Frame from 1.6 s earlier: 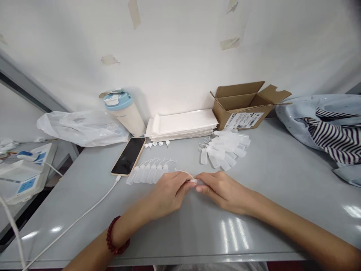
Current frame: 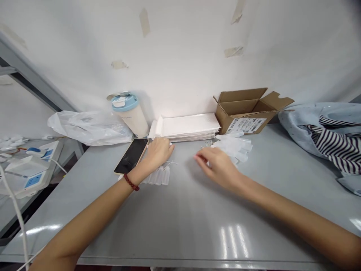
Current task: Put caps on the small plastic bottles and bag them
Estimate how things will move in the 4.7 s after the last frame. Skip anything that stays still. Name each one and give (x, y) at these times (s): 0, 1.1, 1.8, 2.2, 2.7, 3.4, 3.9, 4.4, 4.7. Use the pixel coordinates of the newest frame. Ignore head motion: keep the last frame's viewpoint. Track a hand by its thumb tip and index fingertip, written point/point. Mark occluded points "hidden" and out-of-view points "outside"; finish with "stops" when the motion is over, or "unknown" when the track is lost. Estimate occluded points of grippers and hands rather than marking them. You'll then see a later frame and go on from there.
small translucent plastic bottle: (166, 176) (182, 177) (192, 176) (192, 176) (189, 181) (197, 183) stops
small white bottle cap: (170, 144) (162, 152) (185, 176) (186, 176) (186, 181) (190, 182) stops
left hand: (173, 145)/(169, 151) (166, 153)/(163, 155) (189, 180)/(186, 179) (190, 180)/(186, 181) (191, 180)/(183, 193) (193, 186)/(193, 185) (193, 181)/(189, 198) (194, 183)/(198, 187) (195, 184)/(196, 192)
right hand: (197, 157)/(196, 162) (186, 180)/(194, 183) (201, 180)/(201, 176) (206, 179)/(200, 175) (210, 184)/(197, 180) (199, 187)/(191, 181) (201, 190)/(193, 182) (201, 188)/(195, 180) (204, 187)/(196, 185)

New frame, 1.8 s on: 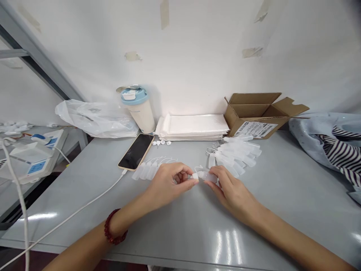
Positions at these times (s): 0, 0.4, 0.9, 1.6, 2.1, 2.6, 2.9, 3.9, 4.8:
small translucent plastic bottle: (207, 177) (207, 177) (205, 182) (211, 185) stops
small white bottle cap: (195, 176) (197, 176) (198, 182) (200, 183) stops
left hand: (196, 181)/(193, 179) (198, 181)/(193, 181) (199, 181)/(190, 194) (201, 187)/(200, 186) (201, 182)/(196, 199) (203, 184)/(206, 189) (204, 185)/(203, 193) (201, 182)/(194, 201) (201, 180)/(196, 200)
right hand: (208, 181)/(208, 177) (213, 181)/(208, 177) (219, 186)/(206, 182) (207, 188)/(198, 181) (209, 192)/(200, 183) (209, 189)/(203, 181) (212, 189)/(204, 186) (208, 195)/(202, 187) (208, 193)/(205, 184)

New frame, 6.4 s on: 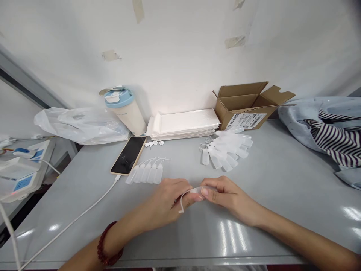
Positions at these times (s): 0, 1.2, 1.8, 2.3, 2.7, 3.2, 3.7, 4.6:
small translucent plastic bottle: (205, 191) (208, 156) (200, 156) stops
small translucent plastic bottle: (159, 174) (159, 174) (157, 172) (164, 175) (188, 177) (203, 182) (208, 180) (208, 183)
small white bottle cap: (161, 142) (165, 142) (165, 146) (162, 145) (169, 152) (188, 168) (198, 174) (198, 182)
left hand: (198, 194)/(184, 207) (166, 144)/(168, 140) (168, 147)/(167, 144) (165, 144)/(166, 141) (170, 151)/(172, 147) (191, 168)/(190, 167) (196, 176)/(197, 173) (197, 185)/(199, 184)
right hand: (198, 189)/(212, 203) (205, 155)/(208, 152) (159, 170)/(165, 177) (166, 179)/(173, 184) (190, 179)/(198, 185) (208, 183)/(200, 189) (207, 186)/(204, 189) (200, 182)/(207, 194)

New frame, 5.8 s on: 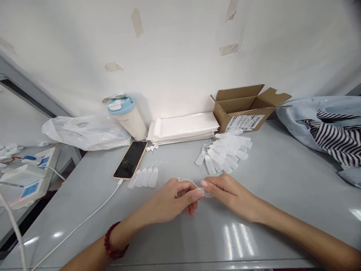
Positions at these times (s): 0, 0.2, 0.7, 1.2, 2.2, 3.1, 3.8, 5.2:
small translucent plastic bottle: (207, 193) (205, 181) (205, 179) (204, 182) (207, 173) (207, 143) stops
small translucent plastic bottle: (153, 178) (153, 178) (153, 178) (153, 178) (153, 178) (153, 178) (163, 174) (196, 186)
small white bottle cap: (200, 192) (196, 182) (196, 181) (195, 183) (197, 173) hidden hidden hidden
small white bottle cap: (148, 149) (148, 149) (148, 149) (148, 149) (148, 149) (148, 156) (158, 154) (191, 177)
left hand: (203, 190)/(197, 208) (197, 178)/(196, 197) (194, 190)/(197, 188) (196, 180)/(196, 202) (191, 182)/(190, 176) (152, 157)/(153, 156) (163, 155)/(163, 149) (193, 174)/(192, 175)
right hand: (201, 181)/(209, 203) (206, 185)/(200, 178) (203, 176)/(199, 186) (210, 185)/(198, 179) (205, 175)/(201, 175) (176, 180)/(180, 180) (165, 180)/(172, 183) (196, 189)/(194, 198)

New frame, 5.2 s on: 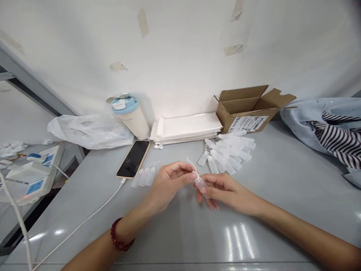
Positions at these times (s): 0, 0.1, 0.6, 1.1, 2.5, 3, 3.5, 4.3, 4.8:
small translucent plastic bottle: (201, 186) (202, 188) (205, 193) (208, 185) (210, 185) (211, 186) (208, 186) (209, 185) (227, 142)
small white bottle cap: (196, 177) (196, 179) (198, 184) (202, 180) (203, 185) (202, 186) (200, 187) (200, 185) hidden
left hand: (197, 174)/(196, 175) (199, 176)/(196, 176) (199, 179)/(197, 176) (200, 180)/(195, 173) (200, 182)/(197, 202) (202, 189)/(195, 202) (200, 183)/(197, 206) (199, 191)/(195, 191) (159, 149)/(165, 146)
right hand: (200, 189)/(198, 199) (200, 190)/(198, 200) (202, 189)/(201, 202) (207, 183)/(206, 194) (209, 189)/(204, 183) (212, 187)/(206, 190) (211, 187)/(201, 183) (205, 183)/(205, 195) (225, 146)/(227, 136)

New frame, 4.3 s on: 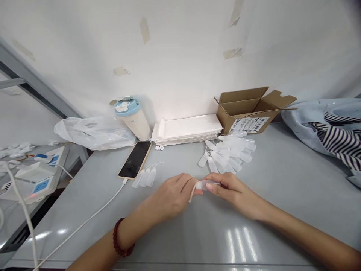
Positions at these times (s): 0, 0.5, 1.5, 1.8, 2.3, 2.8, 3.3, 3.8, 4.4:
small translucent plastic bottle: (208, 185) (226, 143) hidden hidden hidden hidden hidden hidden hidden
small translucent plastic bottle: (151, 178) (151, 178) (151, 178) (151, 178) (151, 178) (164, 183) (200, 180) (204, 180) (204, 180)
small white bottle cap: (161, 148) (162, 148) (167, 153) (158, 145) (148, 142) (149, 143) (180, 168) (193, 181) (193, 181)
left hand: (199, 192)/(195, 191) (160, 150)/(166, 148) (168, 155)/(169, 154) (161, 148)/(158, 145) (153, 143)/(151, 140) (154, 144)/(153, 141) (185, 170)/(184, 170) (196, 179)/(192, 191) (198, 186)/(195, 183)
right hand: (205, 183)/(204, 196) (225, 147)/(227, 138) (201, 186)/(197, 180) (175, 183)/(176, 180) (154, 173)/(161, 177) (166, 183)/(174, 188) (203, 184)/(205, 182) (209, 179)/(205, 179) (210, 180)/(205, 178)

